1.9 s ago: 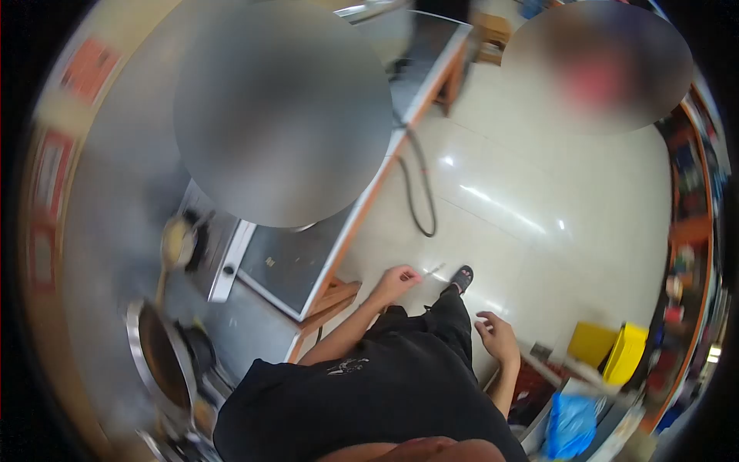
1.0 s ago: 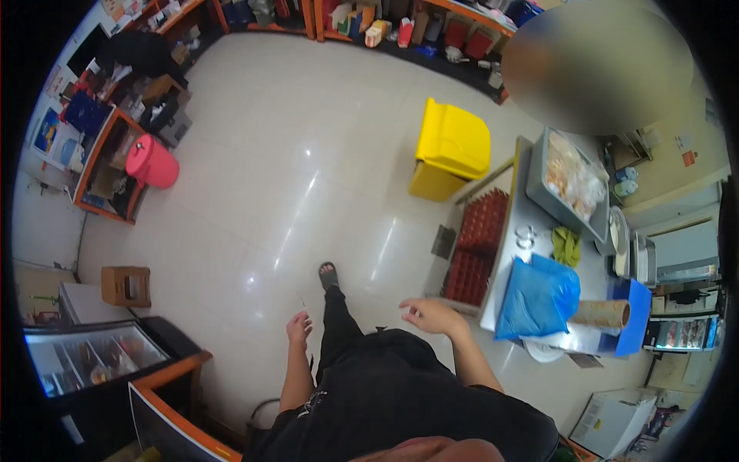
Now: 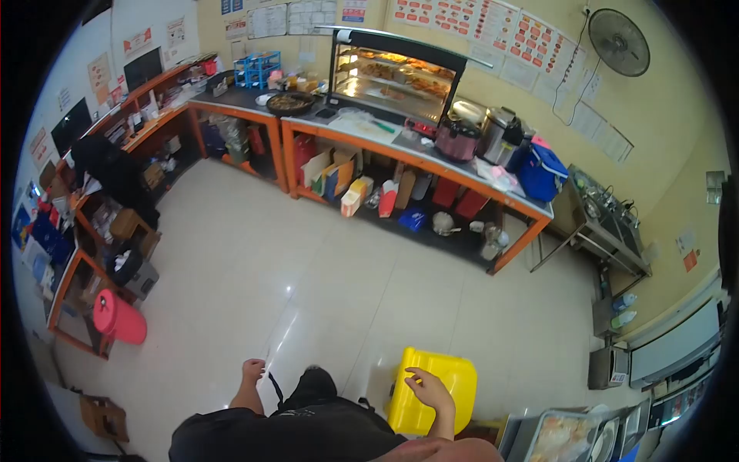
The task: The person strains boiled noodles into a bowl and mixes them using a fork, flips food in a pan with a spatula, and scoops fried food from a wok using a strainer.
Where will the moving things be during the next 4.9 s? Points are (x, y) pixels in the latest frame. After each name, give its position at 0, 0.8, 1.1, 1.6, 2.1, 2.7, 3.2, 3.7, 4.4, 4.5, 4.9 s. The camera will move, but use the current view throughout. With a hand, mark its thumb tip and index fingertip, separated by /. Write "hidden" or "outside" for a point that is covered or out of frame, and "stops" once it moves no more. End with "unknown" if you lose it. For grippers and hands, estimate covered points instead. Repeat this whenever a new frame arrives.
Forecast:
thin clear wrapper strip: (268, 352) (446, 234) (494, 286) (539, 316) (528, 340) hidden hidden hidden hidden hidden hidden
left hand: (264, 362)/(265, 363) (443, 233)/(441, 234) (491, 279)/(489, 279) (541, 309)/(539, 309) (533, 332)/(532, 333) (495, 365)/(492, 375) (524, 317)/(523, 320) (506, 324)/(506, 328) (351, 362)/(349, 358) (353, 391)/(350, 384) outside
right hand: (408, 381)/(409, 372) (483, 301)/(484, 302) (527, 318)/(526, 324) (544, 303)/(541, 311) (541, 309)/(538, 317) (526, 315)/(521, 323) (520, 301)/(516, 308) (467, 306)/(464, 310) (327, 347)/(330, 345) (319, 368)/(320, 369) (259, 456)/(262, 456)

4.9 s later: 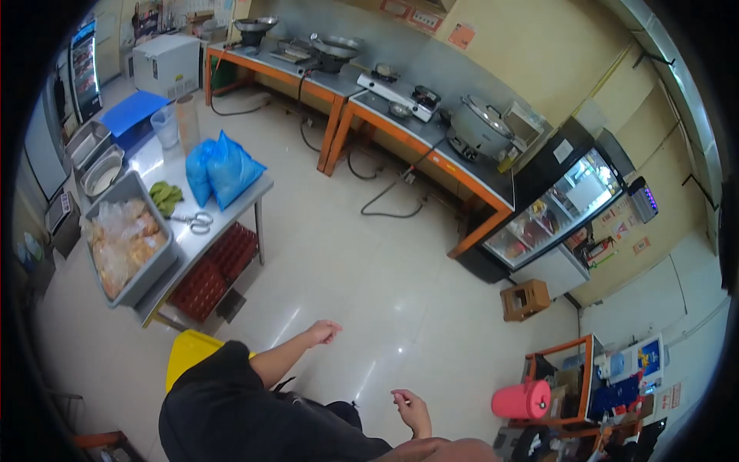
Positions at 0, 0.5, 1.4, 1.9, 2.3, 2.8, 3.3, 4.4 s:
left hand: (336, 328)/(339, 331) (289, 289)/(288, 293) (281, 171)/(281, 172) (264, 135)/(263, 137) (275, 115)/(274, 118) (311, 108)/(310, 112) (316, 105)/(314, 109) (360, 84)/(360, 87)
right hand: (394, 395)/(391, 392) (396, 240)/(398, 250) (330, 116)/(328, 120) (310, 79)/(307, 82) (357, 84)/(356, 86) (406, 102)/(408, 106) (407, 89)/(408, 90) (406, 91)/(406, 88)

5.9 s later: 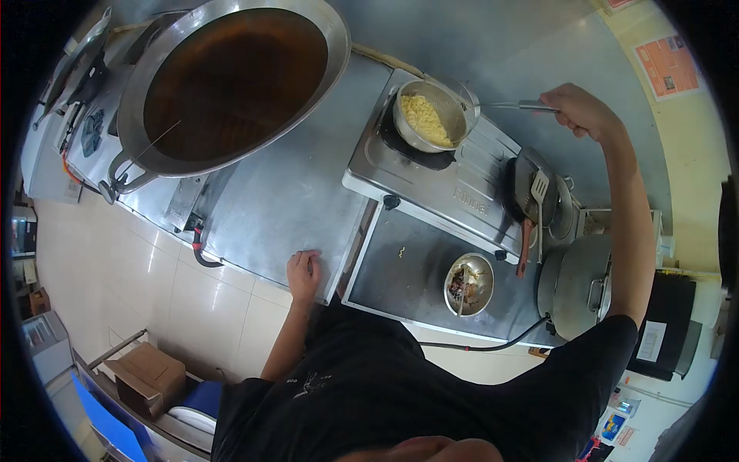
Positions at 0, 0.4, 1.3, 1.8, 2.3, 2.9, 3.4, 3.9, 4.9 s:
long-handled wire strainer: (468, 106) (465, 110) (476, 103) (470, 100) (458, 115) (456, 126) (466, 118) (466, 121) (454, 117)
right hand: (543, 100)/(542, 114) (527, 107)/(541, 110) (548, 120)/(563, 135) (539, 136)/(557, 142) (512, 181)/(516, 166) (507, 175)/(509, 161) (537, 122)/(535, 136) (544, 140)/(535, 154) (523, 147)/(523, 148)

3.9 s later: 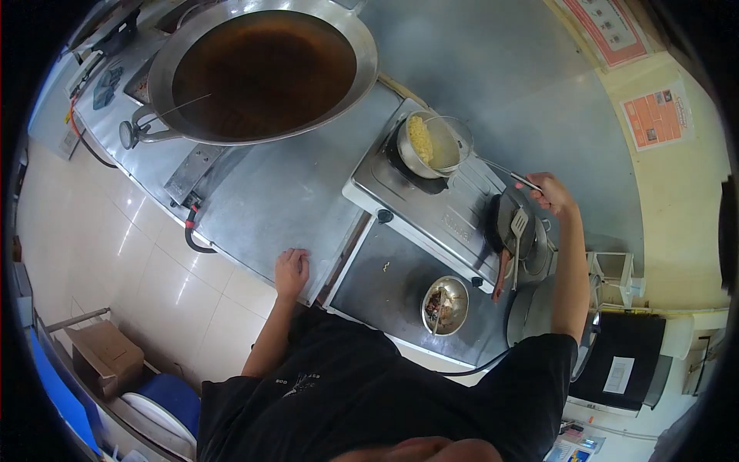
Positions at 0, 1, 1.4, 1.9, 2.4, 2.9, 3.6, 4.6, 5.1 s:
long-handled wire strainer: (464, 152) (458, 146) (450, 166) (451, 168) (448, 167) (446, 167) (446, 167) (454, 162) (454, 153)
yellow boiled noodles: (420, 139) (427, 144) (432, 148) stops
right hand: (531, 174)/(522, 185) (515, 173)/(514, 175) (485, 215)/(488, 205) (482, 219)/(484, 209) (478, 228)/(482, 208) (476, 233)/(476, 208) (475, 236)/(474, 208) (483, 214)/(483, 195) (495, 201)/(495, 184)

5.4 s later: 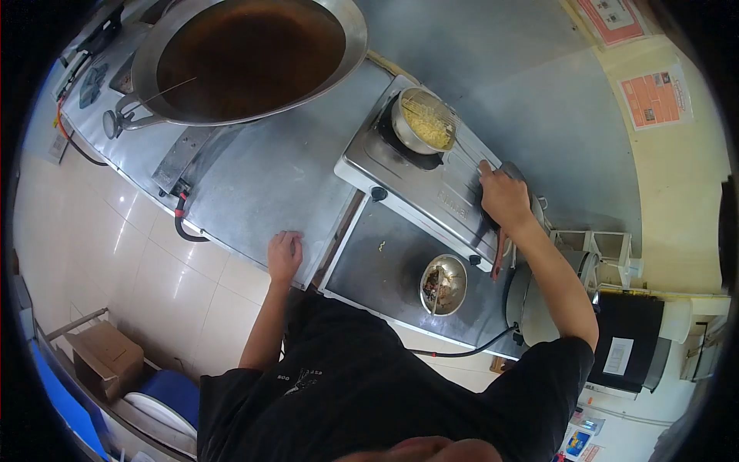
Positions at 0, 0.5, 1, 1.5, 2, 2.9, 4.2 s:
long-handled wire strainer: (447, 132) (469, 118) (483, 123) (472, 136) (484, 151) (522, 169) (515, 170)
metal fork: (436, 292) (436, 292) (436, 292) (436, 292) (436, 292) (436, 292) (439, 256)
steel bowl with seasoning: (443, 285) (443, 285) (443, 285) (443, 285) (443, 285) (445, 286) (439, 269)
left hand: (297, 240)/(298, 238) (336, 221)/(335, 219) (377, 192)/(379, 202) (381, 201)/(377, 194) (430, 239)/(430, 235) (443, 311)/(444, 309) (440, 268)/(446, 265)
right hand: (487, 180)/(487, 166) (518, 169)/(518, 165) (512, 198)/(513, 183) (489, 211)/(494, 195) (475, 219)/(484, 202) (514, 231)/(516, 215) (511, 229)/(513, 213)

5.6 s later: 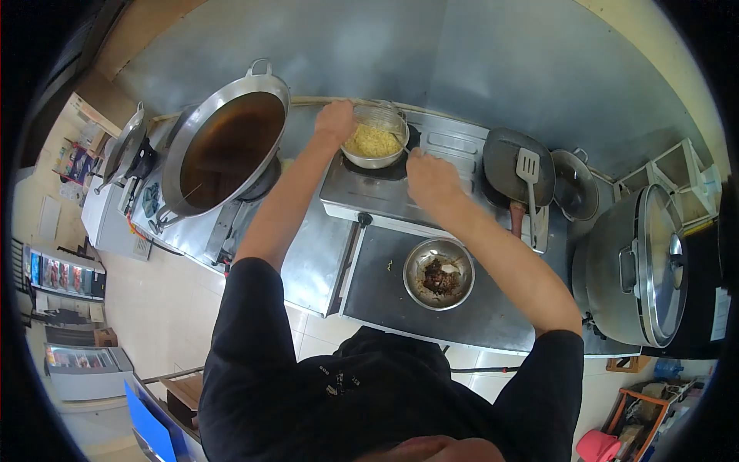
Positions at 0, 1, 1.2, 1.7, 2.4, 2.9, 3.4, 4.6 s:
long-handled wire strainer: (391, 127) (404, 104) (411, 102) (395, 118) (383, 127) (388, 134) (392, 120) (384, 141)
left hand: (351, 117)/(345, 115) (362, 116)/(353, 111) (350, 112)/(341, 112) (356, 123)/(347, 121) (353, 115)/(344, 113) (359, 120)/(350, 123) (350, 111)/(342, 113) (355, 129)/(347, 131)
right hand: (420, 171)/(422, 163) (444, 144)/(447, 144) (455, 142)/(458, 143) (431, 158)/(434, 149) (421, 157)/(425, 154) (417, 160)/(417, 167) (440, 154)/(427, 163) (412, 166)/(415, 171)

